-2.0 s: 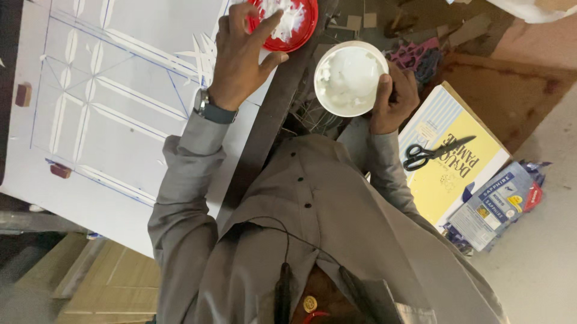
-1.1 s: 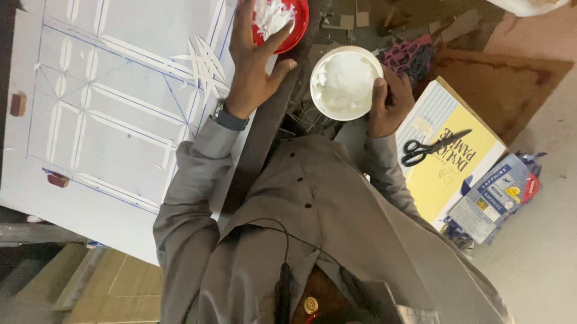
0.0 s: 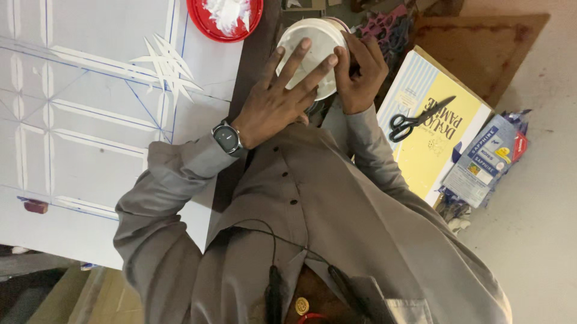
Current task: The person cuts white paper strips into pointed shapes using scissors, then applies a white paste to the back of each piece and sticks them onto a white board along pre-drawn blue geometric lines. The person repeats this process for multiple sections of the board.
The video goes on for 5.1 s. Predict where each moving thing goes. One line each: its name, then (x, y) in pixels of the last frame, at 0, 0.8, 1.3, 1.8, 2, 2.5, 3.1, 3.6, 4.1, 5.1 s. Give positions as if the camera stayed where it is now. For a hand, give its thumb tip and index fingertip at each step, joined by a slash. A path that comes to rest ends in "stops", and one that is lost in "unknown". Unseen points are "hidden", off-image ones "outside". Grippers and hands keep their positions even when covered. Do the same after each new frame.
white paste tub: (311, 59) (319, 60) (319, 59) (315, 78) (316, 71) (336, 78) (502, 115) (463, 155) (463, 155) hidden
red lid with white paste: (225, 11) (225, 11) (225, 11) (225, 11) (225, 11) (225, 11) (225, 11) (225, 11) (231, 9) (73, 153)
left hand: (304, 118)/(308, 89) (331, 112)/(335, 80) (325, 109)/(324, 103) (284, 87)/(297, 61) (287, 95)/(299, 71) (315, 110)/(326, 95) (234, 84)/(210, 34) (205, 87)/(169, 47) (206, 16)/outside (76, 167)/(37, 163)
right hand: (340, 47)/(346, 34) (348, 56)/(355, 40) (354, 56)/(357, 41) (344, 58)/(348, 45) (345, 55)/(349, 41) (364, 56)/(367, 47) (508, 135)/(497, 128) (439, 155)/(434, 154) (398, 110)/(400, 107) (227, 40)/(216, 11)

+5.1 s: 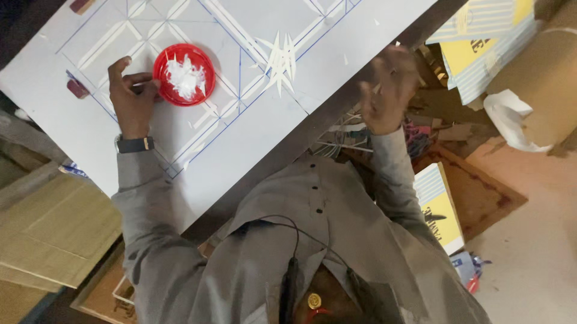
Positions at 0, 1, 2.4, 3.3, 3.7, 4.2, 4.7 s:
red lid with white paste: (184, 75) (146, 72) stops
pointed white paper strip: hidden (280, 29) (260, 106) (264, 109) (263, 98) (260, 100) outside
left hand: (155, 83)/(130, 59) (202, 115)/(182, 95) (248, 122)/(243, 117) (254, 110)/(242, 97) (254, 114)/(246, 112) (227, 94)/(220, 67) outside
right hand: (363, 83)/(383, 64) (297, 29)/(296, 29) (269, 81)/(273, 68) (271, 91)/(265, 86) (273, 83)/(264, 79) (264, 94)/(259, 85) outside

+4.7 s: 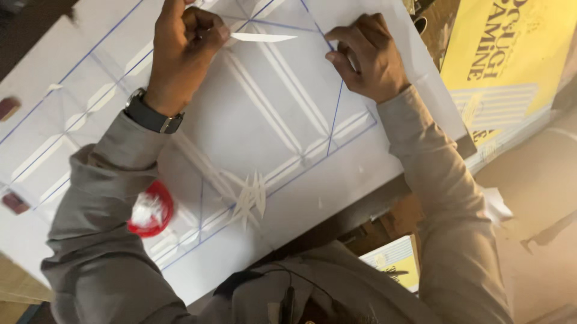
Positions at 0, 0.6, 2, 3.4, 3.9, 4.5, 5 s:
pointed white paper strip: (263, 37) (286, 67) (292, 60) (262, 92) (302, 76) stops
left hand: (223, 30)/outside (265, 37)/(254, 5) (266, 24)/outside (228, 71)/(204, 42) (236, 105)/(211, 80) outside/(121, 300) outside/(191, 254)
right hand: (330, 55)/(331, 36) (320, 76)/(319, 37) (313, 85)/(316, 32) (286, 115)/(282, 72) (332, 87)/(338, 77) (323, 185)/(317, 181) (326, 189)/(303, 192)

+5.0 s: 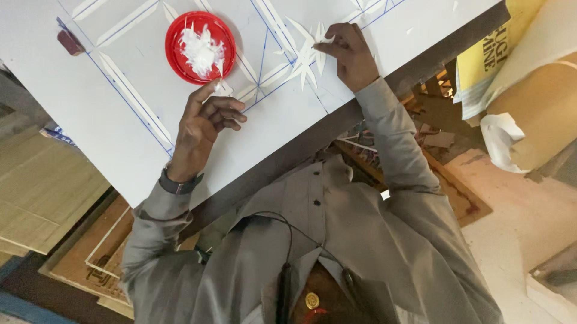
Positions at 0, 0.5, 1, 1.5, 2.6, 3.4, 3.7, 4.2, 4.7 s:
pointed white paper strip: hidden (315, 106) (298, 128) (319, 118) (310, 97) outside outside outside outside
left hand: (191, 128)/(216, 81) (264, 110)/(264, 70) (323, 125)/(327, 107) (311, 131)/(312, 121) (308, 104)/(315, 101) outside outside outside outside
right hand: (341, 50)/(320, 45) (337, 94)/(347, 87) (323, 105)/(329, 105) (342, 95)/(346, 101) (322, 86)/(324, 80) outside outside outside outside

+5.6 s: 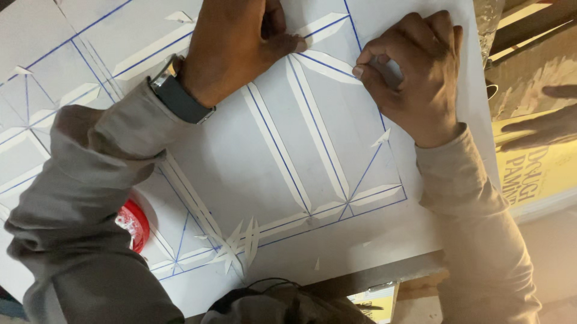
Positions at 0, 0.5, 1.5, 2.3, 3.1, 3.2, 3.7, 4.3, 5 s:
pointed white paper strip: (328, 60) (325, 62) (327, 66) (329, 67) (329, 67) (327, 69) (348, 74) hidden hidden
left hand: (300, 42)/(278, 35) (299, 49)/(276, 38) (290, 47)/(272, 28) (301, 54)/(277, 39) (297, 55)/(275, 35) (295, 57)/(276, 37) (294, 40)/(282, 31) (222, 248)/(225, 218) (228, 278)/(240, 257)
right hand: (369, 72)/(372, 71) (367, 74)/(371, 75) (365, 74)/(370, 73) (368, 87)/(372, 86) (363, 87)/(369, 88) (364, 88)/(368, 88) (416, 68)/(417, 69) (459, 217)/(465, 224) (340, 277)/(347, 283)

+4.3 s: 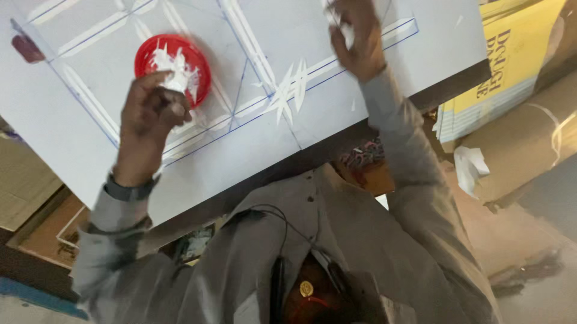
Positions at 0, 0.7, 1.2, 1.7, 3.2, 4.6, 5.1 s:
pointed white paper strip: hidden (301, 110) (264, 169) (280, 156) (284, 143) (348, 11) (354, 6)
left hand: (181, 112)/(169, 80) (208, 165)/(207, 138) (255, 173)/(260, 155) (266, 167)/(273, 170) (279, 159)/(283, 158) outside outside
right hand: (332, 28)/(331, 21) (301, 136)/(303, 127) (281, 139)/(281, 129) (285, 138)/(299, 125) (288, 140)/(290, 134) (369, 2)/(374, 3) (363, 40)/(358, 39)

